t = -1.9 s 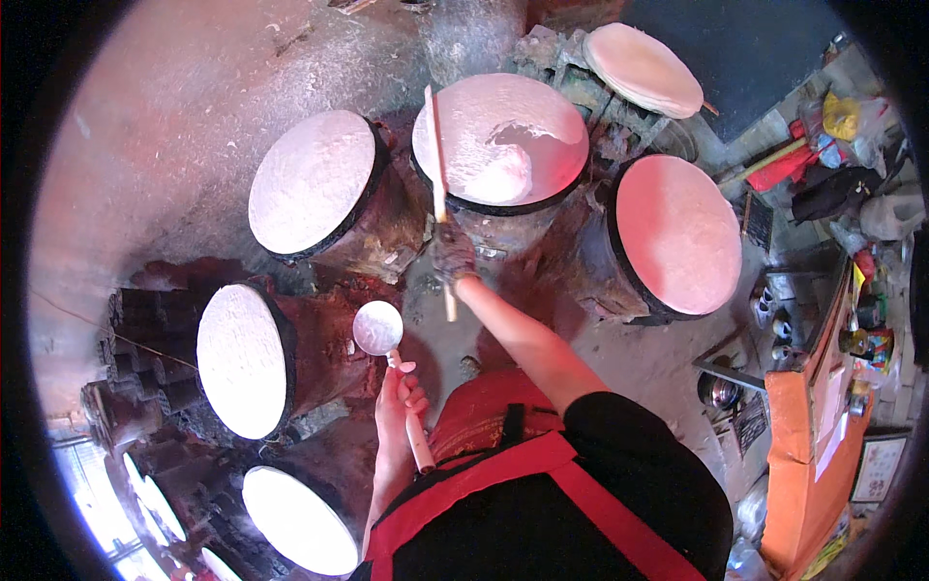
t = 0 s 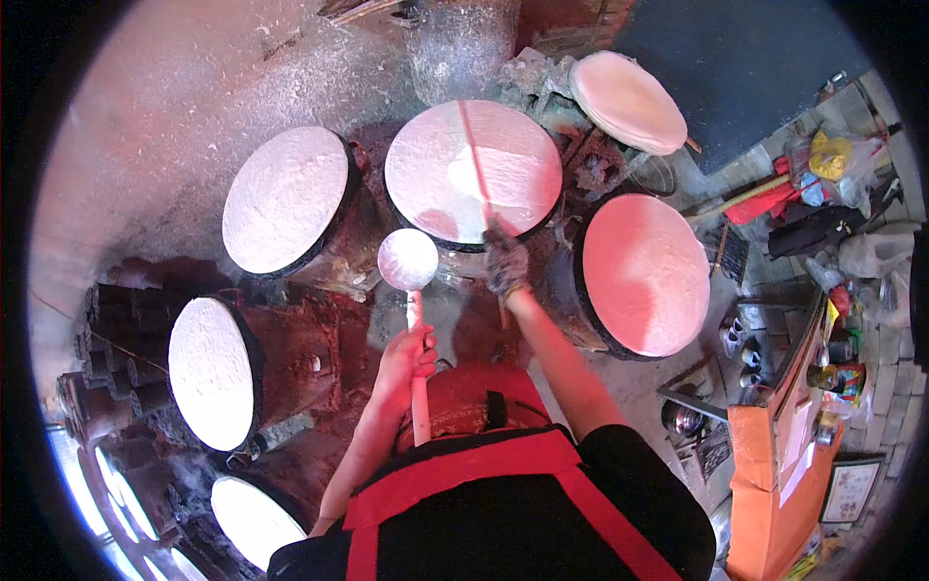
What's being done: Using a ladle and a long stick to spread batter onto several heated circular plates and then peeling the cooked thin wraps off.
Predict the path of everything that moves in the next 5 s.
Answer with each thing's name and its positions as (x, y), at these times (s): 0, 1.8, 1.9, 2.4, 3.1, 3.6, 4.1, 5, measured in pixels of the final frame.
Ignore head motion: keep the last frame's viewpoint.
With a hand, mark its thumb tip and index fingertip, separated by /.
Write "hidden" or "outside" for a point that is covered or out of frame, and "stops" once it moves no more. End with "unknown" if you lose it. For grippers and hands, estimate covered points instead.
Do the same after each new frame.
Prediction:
metal ladle with white handle: (414, 298) (427, 367) (465, 364) (522, 372) (525, 361) (531, 314) (470, 220) (527, 493)
long flat wooden spreading stick: (482, 196) (580, 189) (655, 158) (629, 157) (619, 154) (726, 78) (584, 119) (415, 382)
thin round cooked wrap: (644, 275) (644, 275) (644, 275) (633, 274) (639, 276) (698, 165) (629, 94) (637, 109)
left hand: (420, 325)/(430, 329) (428, 376)/(432, 377) (456, 378)/(470, 371) (518, 395)/(531, 383) (525, 379)/(537, 369) (536, 332)/(542, 326) (473, 244)/(478, 242) (533, 498)/(542, 483)
right hand: (493, 238)/(496, 224) (607, 271)/(615, 258) (668, 234)/(670, 231) (665, 203)/(664, 200) (667, 206)/(668, 202) (734, 100)/(738, 96) (638, 135)/(637, 132) (538, 380)/(533, 377)

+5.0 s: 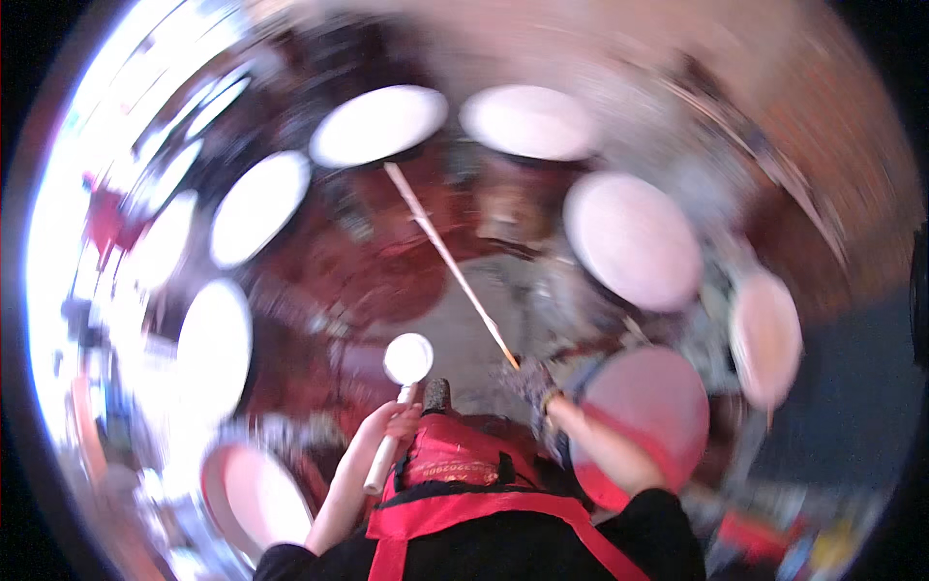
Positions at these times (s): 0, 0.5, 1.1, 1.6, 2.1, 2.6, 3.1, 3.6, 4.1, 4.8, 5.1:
metal ladle with white handle: (404, 395) (289, 529) (269, 492) (201, 550) (173, 564) (264, 541) (677, 497) (700, 455) (668, 388) (502, 402) (504, 406)
long flat wooden spreading stick: (457, 273) (301, 458) (265, 482) (229, 515) (184, 518) (380, 442) (703, 473) (671, 488) (645, 474) (648, 481) (656, 434)
left hand: (401, 403)/(419, 405) (295, 529)/(283, 524) (269, 485)/(268, 488) (200, 553)/(200, 542) (168, 561)/(178, 563) (263, 551)/(270, 553) (650, 511)/(665, 491) (689, 473)/(686, 465) (646, 406)/(653, 395) (496, 433)/(502, 438) (499, 437)/(492, 441)
right hand: (508, 380)/(508, 376) (354, 452)/(351, 444) (305, 462)/(282, 463) (296, 486)/(262, 488) (236, 511)/(205, 504) (452, 523)/(449, 504) (661, 545)/(681, 528) (625, 527)/(643, 518) (617, 496)/(629, 486) (616, 490)/(628, 488) (634, 448)/(649, 440)

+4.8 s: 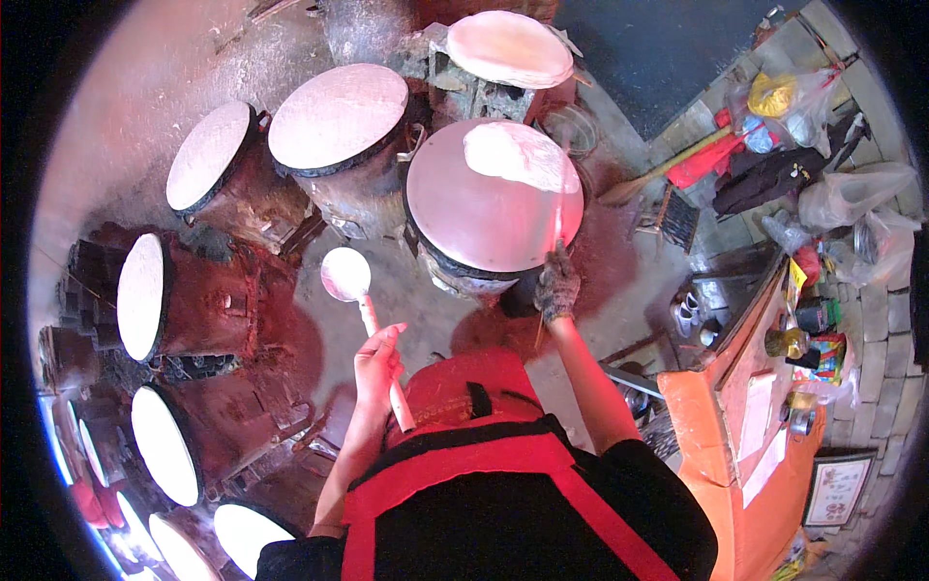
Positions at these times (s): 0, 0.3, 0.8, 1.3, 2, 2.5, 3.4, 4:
metal ladle with white handle: (366, 309) (365, 310) (402, 319) (413, 348) (443, 381) (401, 341) (331, 421) (369, 384)
long flat wooden spreading stick: (559, 225) (512, 194) (539, 189) (558, 186) (516, 202) (529, 259) (469, 259) (509, 261)
left hand: (391, 332)/(402, 330) (394, 331)/(393, 340) (429, 335)/(443, 342) (438, 350)/(448, 349) (473, 380)/(472, 373) (419, 354)/(427, 353) (364, 433)/(368, 435) (387, 398)/(408, 404)
right hand: (547, 259)/(555, 247) (511, 219)/(515, 203) (549, 217)/(548, 200) (570, 208)/(560, 198) (574, 228)/(558, 226) (608, 310)/(594, 306) (471, 284)/(477, 273) (515, 303)/(508, 296)

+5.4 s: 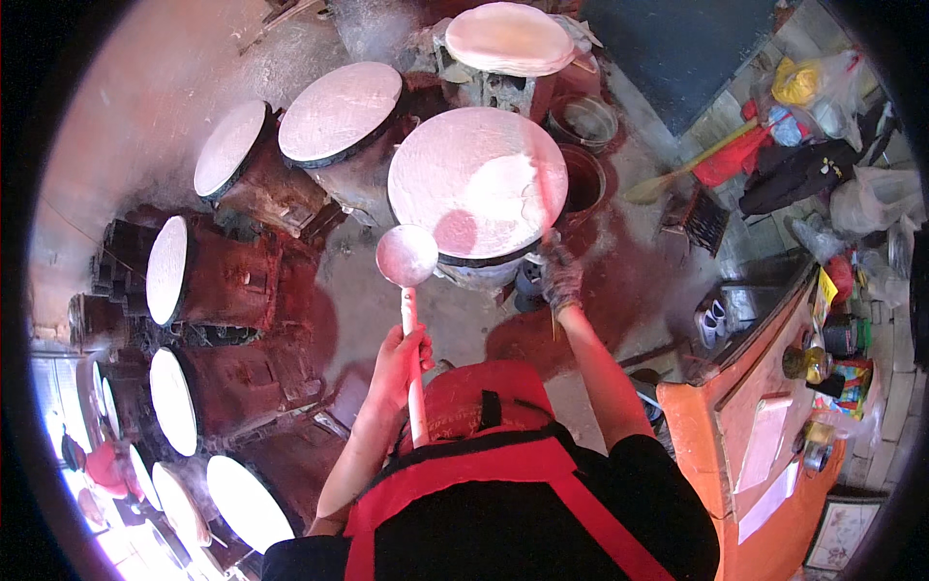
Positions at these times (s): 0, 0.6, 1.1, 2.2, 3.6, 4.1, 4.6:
metal ladle with white handle: (408, 302) (459, 232) (408, 261) (289, 416) (183, 453) (183, 461) (207, 526)
long flat wooden spreading stick: (540, 203) (501, 248) (488, 237) (276, 320) (211, 409) (165, 469) (109, 468)
thin round cooked wrap: (173, 401) (173, 401) (173, 401) (173, 401) (170, 403) (160, 409) (164, 509)
left hand: (418, 328)/(421, 327) (466, 247)/(465, 248) (409, 269)/(412, 271) (297, 419)/(300, 422) (183, 452)/(183, 445) (184, 461)/(183, 453) (205, 522)/(205, 517)
right hand: (535, 249)/(538, 235) (498, 299)/(501, 285) (512, 305)/(515, 287) (316, 344)/(328, 340) (196, 371)/(190, 376) (139, 418)/(140, 416) (123, 469)/(126, 467)

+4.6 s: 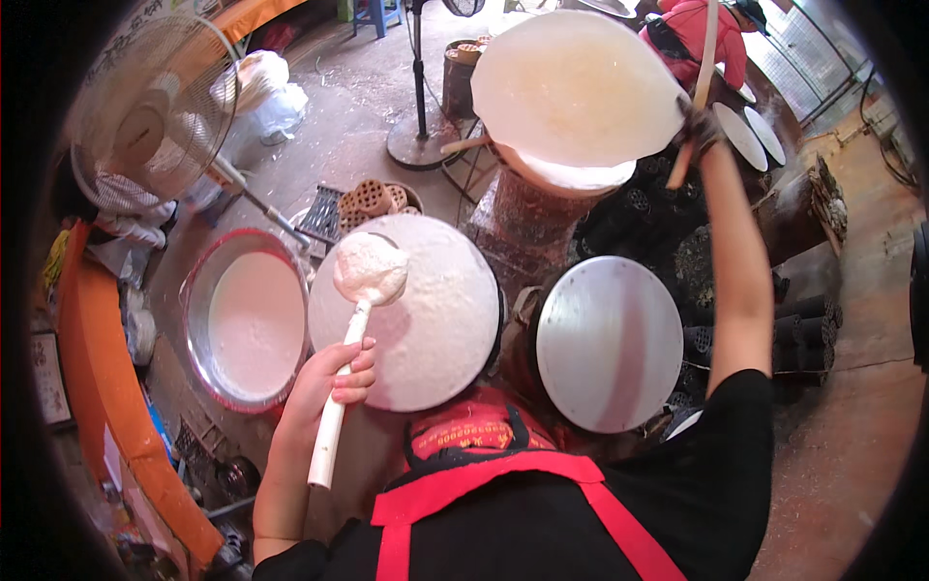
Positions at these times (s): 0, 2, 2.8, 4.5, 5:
metal ladle with white handle: (356, 328) (659, 330) (459, 404) (474, 478) (504, 424)
long flat wooden spreading stick: (704, 80) (657, 392) (641, 388) (610, 353) (612, 399)
thin round cooked wrap: (578, 90) (563, 133) stops
left hand: (355, 345)/(369, 342) (652, 352)/(649, 321) (458, 423)/(461, 441) (486, 486)/(498, 488) (494, 436)/(507, 449)
right hand: (679, 103)/(675, 106) (642, 427)/(636, 409) (613, 414)/(624, 401) (641, 400)/(634, 384) (600, 445)/(607, 429)

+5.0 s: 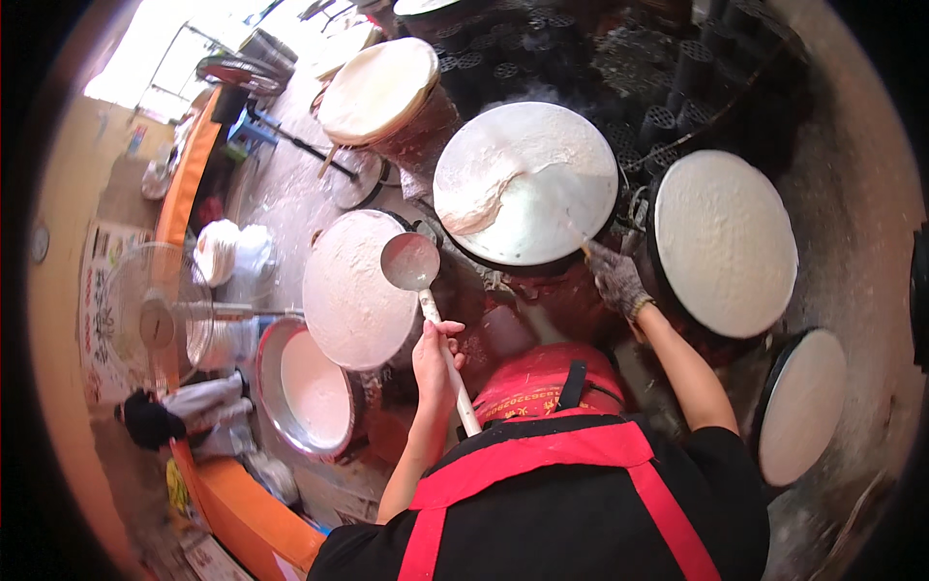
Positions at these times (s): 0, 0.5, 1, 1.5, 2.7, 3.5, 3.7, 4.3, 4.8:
metal ladle with white handle: (430, 308) (369, 379) (348, 411) (367, 398) (453, 345) (456, 339) (467, 327) (483, 258) (416, 335)
long flat wooden spreading stick: (569, 225) (474, 228) (442, 223) (526, 266) (537, 198) (550, 211) (578, 204) (508, 257) (513, 274)
left hand: (427, 323)/(457, 328) (383, 387)/(398, 392) (352, 427)/(372, 427) (377, 412)/(393, 414) (471, 355)/(484, 354) (466, 359)/(471, 356) (477, 342)/(482, 337) (499, 249)/(498, 251) (409, 337)/(414, 344)
right hand: (600, 274)/(591, 254) (481, 281)/(480, 273) (445, 252)/(446, 255) (514, 294)/(510, 298) (583, 235)/(578, 227) (563, 252)/(560, 232) (592, 250)/(589, 235) (535, 307)/(535, 286) (540, 342)/(550, 318)

